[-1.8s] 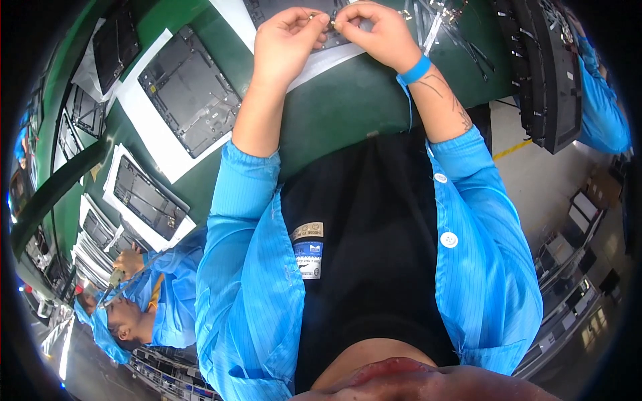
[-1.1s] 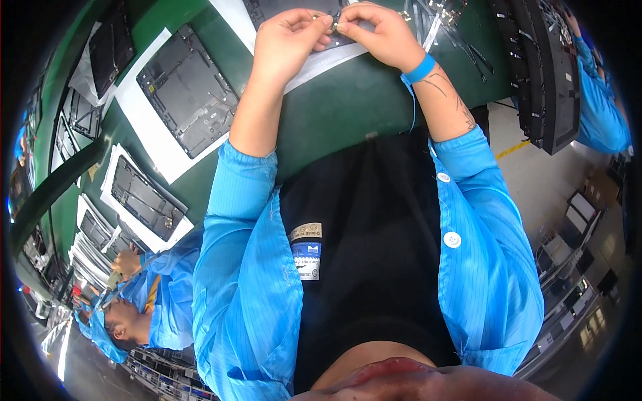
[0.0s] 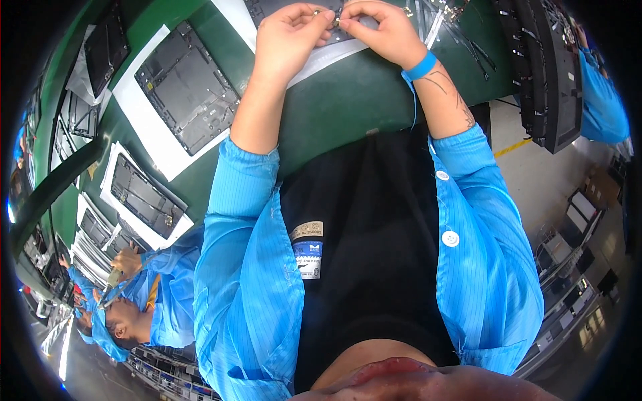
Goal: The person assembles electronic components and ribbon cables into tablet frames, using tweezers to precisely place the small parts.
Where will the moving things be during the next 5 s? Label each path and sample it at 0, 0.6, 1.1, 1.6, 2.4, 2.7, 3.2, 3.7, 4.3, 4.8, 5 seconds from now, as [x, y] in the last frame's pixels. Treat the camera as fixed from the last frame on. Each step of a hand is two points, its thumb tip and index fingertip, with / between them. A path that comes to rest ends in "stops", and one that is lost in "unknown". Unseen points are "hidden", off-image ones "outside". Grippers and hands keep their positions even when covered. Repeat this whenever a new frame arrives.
right hand: [343, 24]/[344, 18] [341, 25]/[344, 21] [340, 26]/[341, 21] [337, 26]/[337, 19] [340, 23]/[339, 19] [342, 22]/[341, 20] [342, 22]/[341, 20] [341, 25]/[341, 21] [342, 24]/[343, 19] [336, 23]/[336, 18] [330, 21]/[330, 17]

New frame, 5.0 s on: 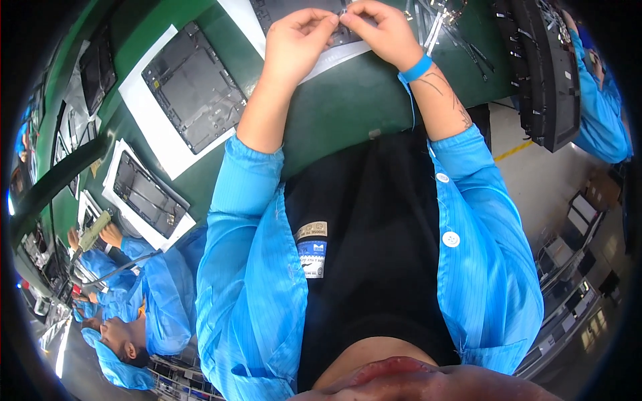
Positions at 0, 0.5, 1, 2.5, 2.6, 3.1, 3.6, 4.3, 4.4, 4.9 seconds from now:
black tablet frame: [306, 8] [296, 21] [300, 21] [147, 17] stops
white foam sheet: [329, 60] [306, 68] [308, 66] [123, 42] stops
small circuit board with ribbon cable: [342, 15] [316, 42] [317, 43] hidden hidden hidden hidden hidden hidden hidden
left hand: [336, 19]/[334, 21] [262, 26]/[246, 39] [268, 19]/[258, 25] outside outside outside [244, 5]/outside outside outside outside
right hand: [343, 24]/[344, 19] [325, 36]/[329, 31] [327, 40]/[334, 30] outside outside outside outside outside outside outside

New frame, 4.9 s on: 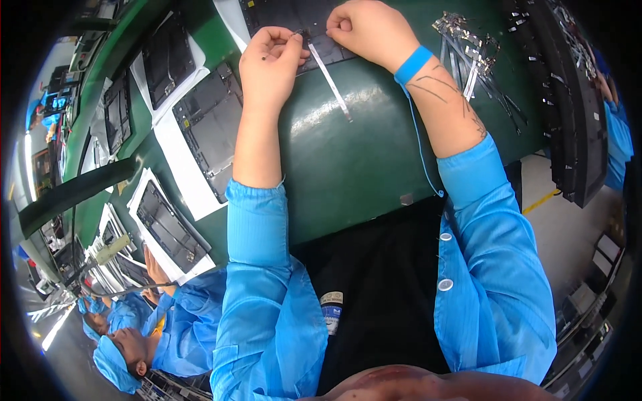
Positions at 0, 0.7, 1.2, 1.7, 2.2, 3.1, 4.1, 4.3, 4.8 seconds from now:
small circuit board with ribbon cable: [303, 37] [294, 29] [246, 36] [297, 29] [299, 27] [298, 32] [300, 29] [305, 31] [310, 33]
left hand: [299, 36]/[294, 37] [290, 34]/[290, 25] [233, 37]/[232, 31] [287, 31]/[283, 23] [291, 31]/[288, 24] [296, 32]/[293, 27] [293, 29]/[290, 26] [298, 33]/[295, 29] [305, 30]/[304, 27]
right hand: [333, 32]/[338, 28] [317, 32]/[315, 28] [326, 24]/[323, 23] [311, 26]/[307, 17] [320, 6]/[310, 2] [308, 37]/[301, 33] [325, 30]/[326, 24] [320, 34]/[317, 34] [320, 34]/[318, 33]

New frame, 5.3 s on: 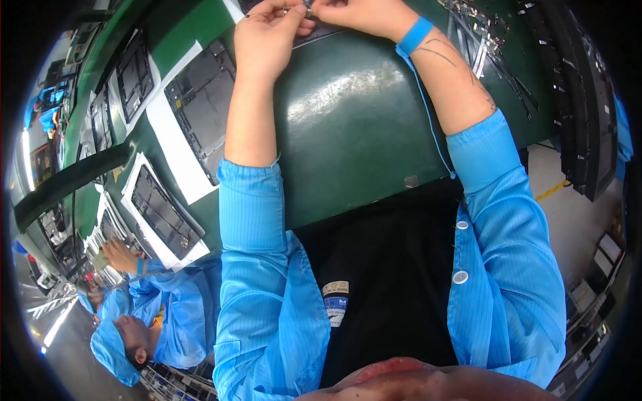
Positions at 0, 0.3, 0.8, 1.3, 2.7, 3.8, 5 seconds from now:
black tablet frame: [303, 8] [303, 8] [303, 8] [303, 8] [303, 8] [299, 25] outside
white foam sheet: [234, 10] [234, 10] [234, 10] [234, 10] hidden [250, 23] outside
small circuit board with ribbon cable: [309, 9] [311, 9] [311, 8] [312, 9] hidden [311, 34] hidden
left hand: [301, 6]/[301, 3] [305, 9]/[305, 7] [304, 5]/[306, 3] [303, 4]/[307, 1] [308, 4]/[308, 2] [256, 16]/[247, 14] [181, 28]/[163, 33]
right hand: [317, 11]/[318, 9] [320, 13]/[322, 10] [320, 10]/[320, 10] [324, 8]/[322, 8] [321, 9]/[320, 9] [319, 25]/[323, 14] outside

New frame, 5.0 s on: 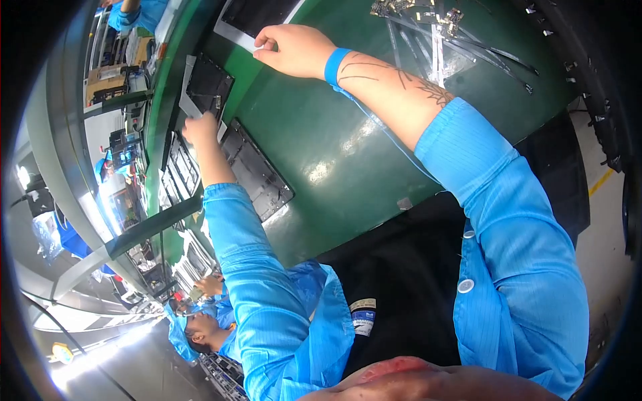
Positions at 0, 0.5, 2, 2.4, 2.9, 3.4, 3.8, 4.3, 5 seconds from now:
black tablet frame: [208, 85] [196, 111] stops
white foam sheet: [188, 92] [184, 127] stops
black tablet frame: [258, 11] [241, 20] [273, 78] [265, 85] [240, 102] stops
white foam sheet: [234, 35] [222, 29] [246, 74] [248, 71] [250, 79] [261, 81] stops
small circuit board with ribbon cable: hidden hidden hidden outside outside [316, 30] [303, 40] [302, 45] [314, 48]
left hand: [205, 113]/[194, 118] [265, 34]/[263, 28] [307, 97]/[302, 96] [306, 93]/[302, 90] [318, 81]/[314, 76] [319, 63]/[306, 55] [296, 51]/[299, 51] [303, 50]/[304, 50] [300, 47]/[308, 48]
right hand: [260, 55]/[264, 45] [263, 31]/[266, 25] outside outside outside [315, 21]/[318, 16] [311, 37]/[313, 34] [328, 47]/[336, 37] [319, 43]/[317, 43]

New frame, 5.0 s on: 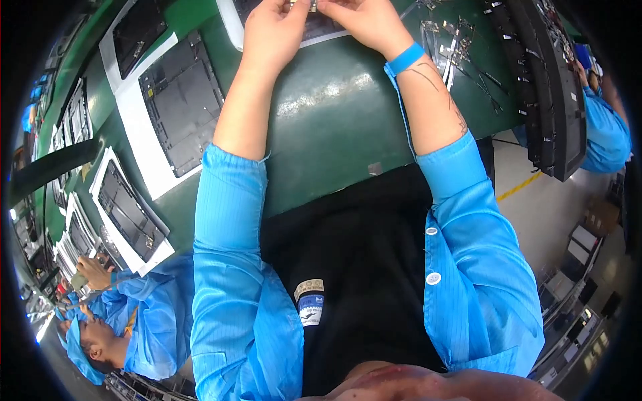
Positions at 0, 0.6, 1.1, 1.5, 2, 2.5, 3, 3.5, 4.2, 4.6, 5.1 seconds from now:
right hand: [321, 4]/[316, 4] [321, 12]/[319, 12] [322, 13]/[321, 13] [325, 15]/[324, 16] [325, 9]/[321, 11] stops

